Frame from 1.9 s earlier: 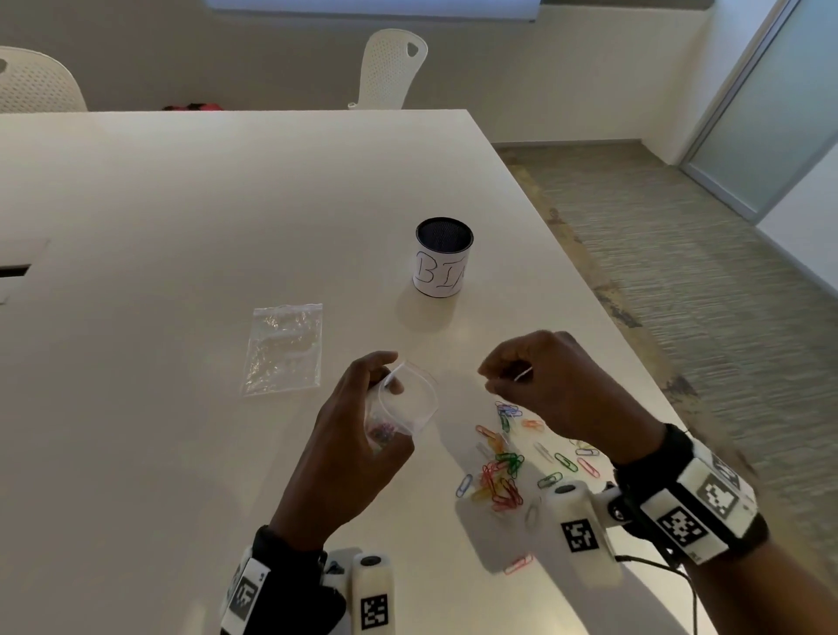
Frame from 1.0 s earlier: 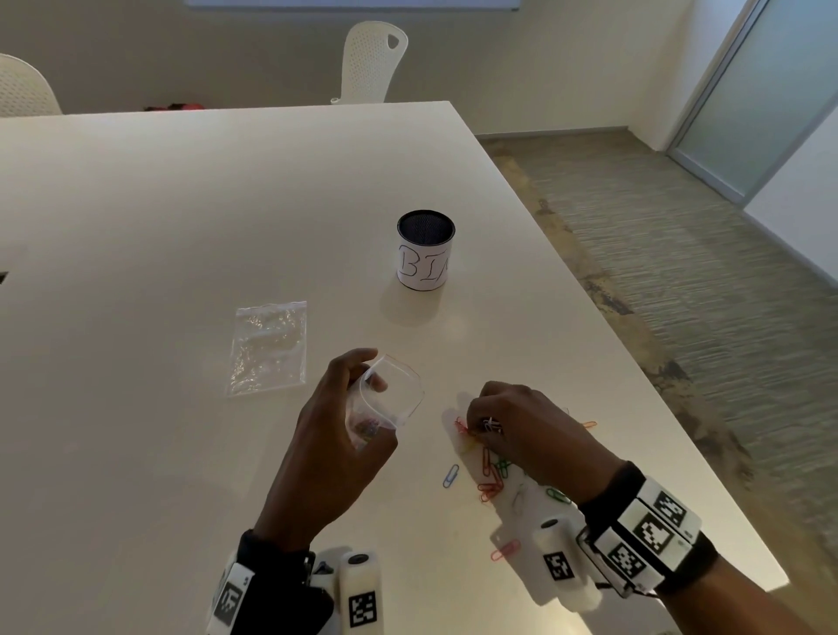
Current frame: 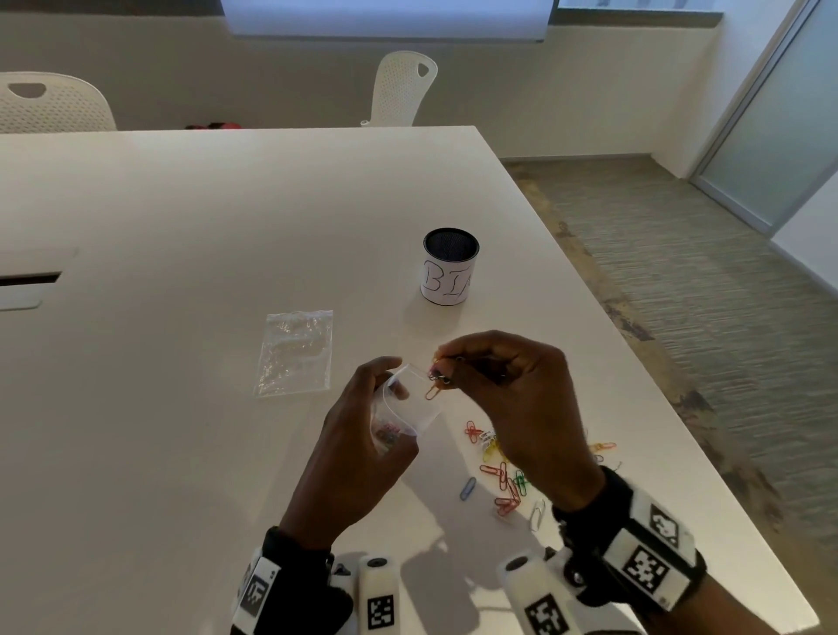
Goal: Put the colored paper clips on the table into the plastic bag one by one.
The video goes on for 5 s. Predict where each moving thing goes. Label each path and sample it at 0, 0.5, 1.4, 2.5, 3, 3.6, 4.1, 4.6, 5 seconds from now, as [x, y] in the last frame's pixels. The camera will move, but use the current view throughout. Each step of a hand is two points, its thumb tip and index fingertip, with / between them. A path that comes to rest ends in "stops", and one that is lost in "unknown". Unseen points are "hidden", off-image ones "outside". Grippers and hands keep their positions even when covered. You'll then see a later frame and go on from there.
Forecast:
bunch of red, blue and yellow paper clips: [482, 437] [482, 437] [488, 450] [476, 383] [416, 393] hidden hidden hidden hidden
bunch of pink, orange and white paper clips: [601, 450] [601, 450] [601, 450] [601, 450] [601, 450] [601, 450] [601, 450] [599, 447] [574, 428]
right hand: [447, 370]/[443, 354] [448, 372]/[438, 360] [472, 464]/[467, 449] [483, 379]/[479, 362] [425, 397]/[418, 381] [590, 415]/[590, 402] [609, 528]/[602, 441] [572, 463]/[566, 450] [572, 432]/[569, 436]

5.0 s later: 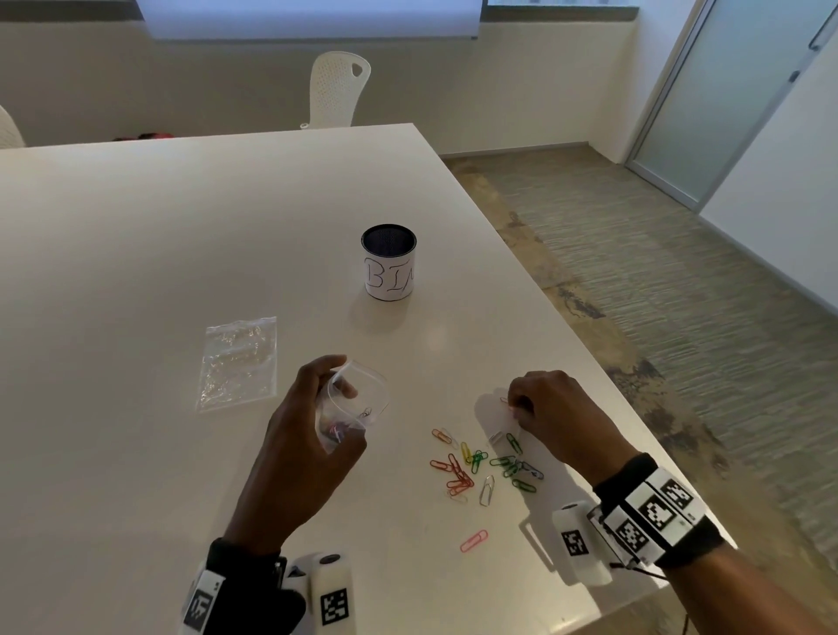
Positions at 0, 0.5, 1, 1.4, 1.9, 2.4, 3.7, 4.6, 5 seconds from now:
clear zip bag with paper clips: [350, 407] [362, 408] [363, 409] [363, 408] [364, 409] [367, 409] [374, 413] [374, 413] [366, 415]
bunch of pink, orange and white paper clips: [512, 403] [435, 373] hidden hidden hidden hidden hidden hidden hidden
bunch of green paper clips: [513, 465] [513, 465] [513, 465] [513, 465] [505, 444] [465, 389] hidden hidden hidden
bunch of red and yellow paper clips: [457, 469] [457, 469] [457, 469] [457, 469] [457, 469] [457, 469] [455, 461] [428, 391] [368, 391]
left hand: [358, 433]/[343, 364] [373, 433]/[357, 363] [376, 431]/[355, 364] [370, 435]/[356, 365] [370, 435]/[355, 367] [377, 432]/[361, 366] stops
right hand: [515, 409]/[513, 412] [440, 378]/[435, 362] [413, 370]/[403, 359] [525, 488]/[503, 391] [509, 449]/[505, 440] [470, 404]/[474, 402] [450, 479]/[437, 455] [431, 395]/[433, 387] [377, 392]/[368, 377]

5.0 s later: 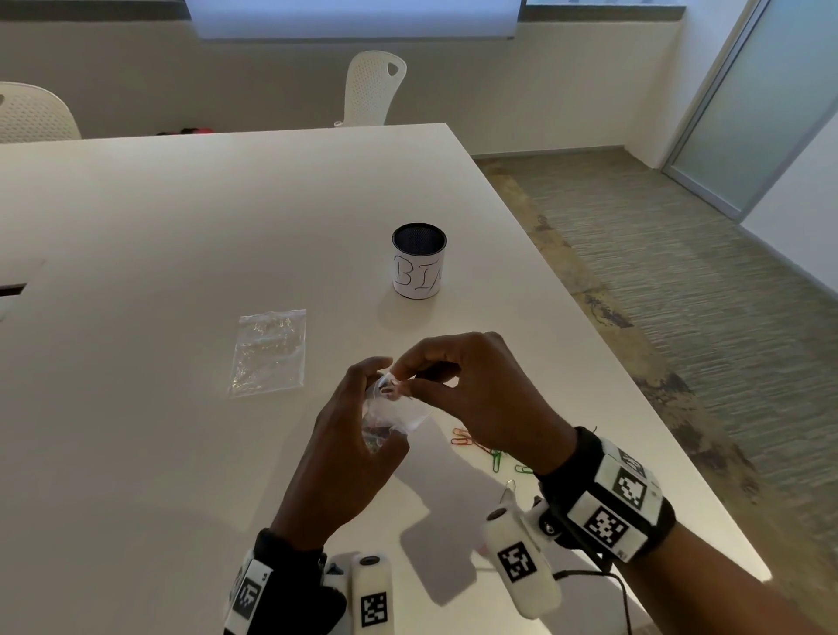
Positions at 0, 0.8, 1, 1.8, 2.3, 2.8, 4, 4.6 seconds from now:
bunch of mixed-color paper clips: hidden hidden [528, 455] [492, 425] [473, 383] hidden hidden hidden
bunch of orange paper clips: [462, 437] [462, 437] [462, 437] [462, 437] [462, 437] [462, 437] hidden [456, 384]
right hand: [404, 389]/[396, 373] [521, 512]/[505, 506] [526, 488]/[519, 424] [486, 427]/[489, 427] [473, 390]/[477, 384] [405, 391]/[401, 370] [465, 434]/[469, 439] [464, 382]/[460, 380]

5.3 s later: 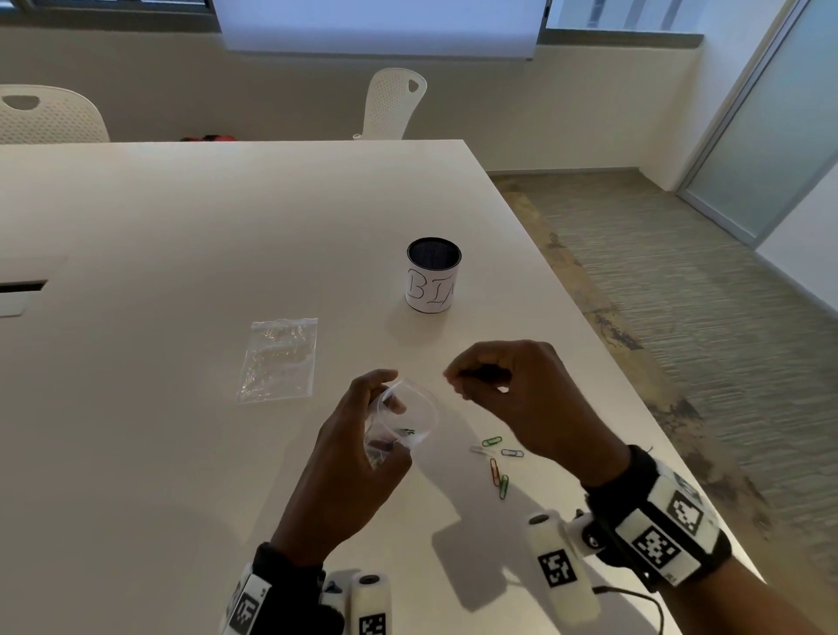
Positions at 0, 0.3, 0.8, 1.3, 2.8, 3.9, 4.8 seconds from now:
bunch of green, blue and red paper clips: [500, 463] [500, 463] [489, 454] [478, 452] hidden hidden hidden
white paper clip: [479, 450] [479, 450] [479, 450] [479, 450] [479, 450] hidden [402, 393]
right hand: [457, 390]/[451, 379] [501, 500]/[488, 420] [488, 459]/[483, 457] [485, 452]/[492, 451] [483, 470]/[471, 450] [480, 473]/[466, 467] [417, 392]/[415, 389]

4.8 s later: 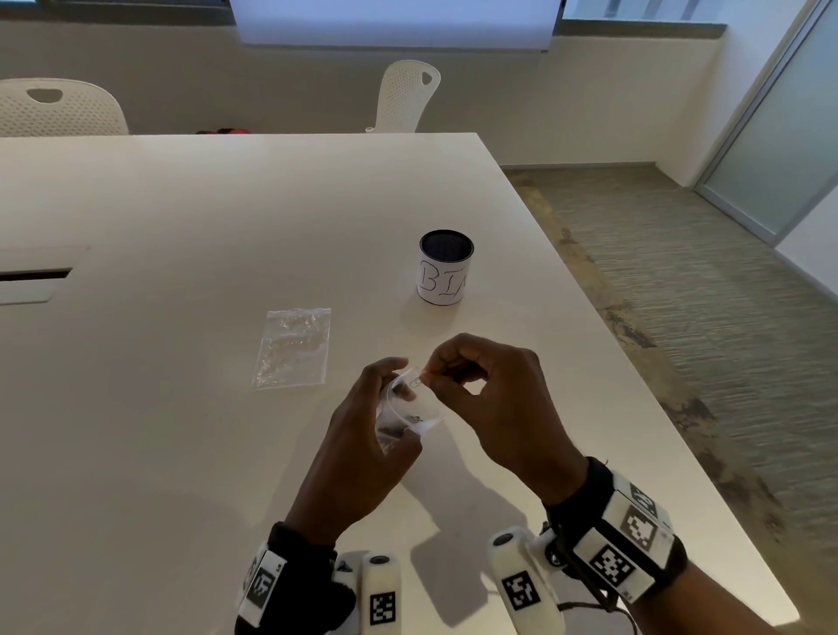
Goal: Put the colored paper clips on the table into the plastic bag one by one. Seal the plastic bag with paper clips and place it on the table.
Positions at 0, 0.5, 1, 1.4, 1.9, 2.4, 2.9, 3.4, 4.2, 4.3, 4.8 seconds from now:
clear zip bag with paper clips: [403, 411] [401, 410] [399, 413] [401, 404] [442, 457] [447, 455] stops
left hand: [419, 432]/[403, 366] [424, 431]/[397, 362] [362, 379]/[379, 360] [359, 378]/[365, 374] [399, 412]/[403, 418] [446, 402]/[445, 394] [450, 405]/[450, 399] [453, 407]/[449, 397] [447, 412]/[444, 406] [444, 414]/[442, 412] [439, 414]/[440, 405]
right hand: [430, 379]/[428, 376] [407, 444]/[409, 415] [421, 399]/[415, 397] [445, 384]/[439, 381] [473, 401]/[473, 383] [477, 398]/[477, 392] [476, 398]/[478, 401] [470, 407]/[468, 404] [469, 401]/[473, 410] [468, 403]/[472, 411] [460, 408]/[458, 408]

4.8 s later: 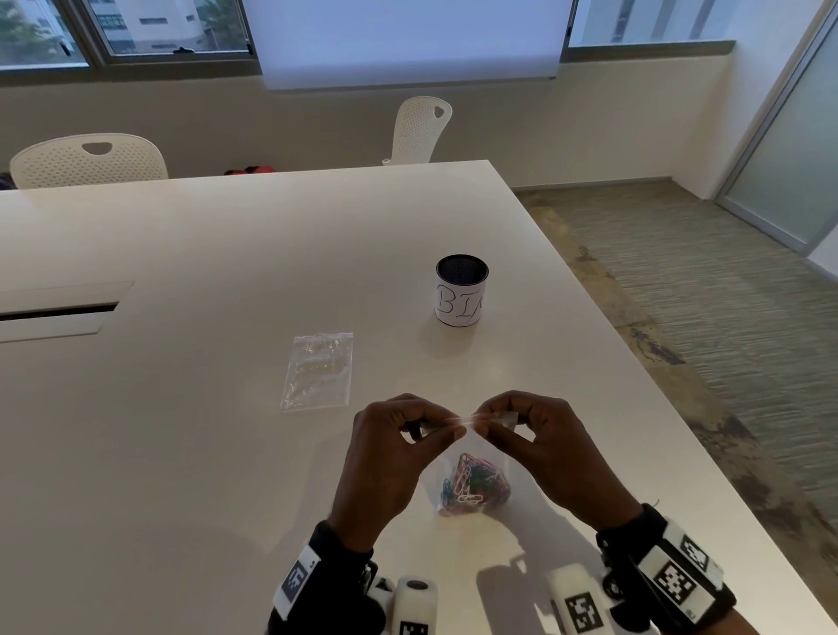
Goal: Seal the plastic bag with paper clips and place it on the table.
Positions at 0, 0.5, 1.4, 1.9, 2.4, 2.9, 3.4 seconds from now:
clear zip bag with paper clips: [471, 470] [471, 470] [461, 460] [461, 480] [449, 452] [431, 437] [397, 415]
left hand: [459, 433]/[459, 424] [461, 431]/[464, 425] [439, 425]/[442, 417] [423, 431]/[430, 427] [408, 405]/[414, 407] [396, 383]/[401, 383] [354, 363]/[358, 362]
right hand: [478, 427]/[476, 426] [477, 428]/[481, 430] [475, 422]/[470, 413] [478, 423]/[476, 426] [448, 443]/[459, 411] [436, 451]/[440, 425] [399, 436]/[400, 424]

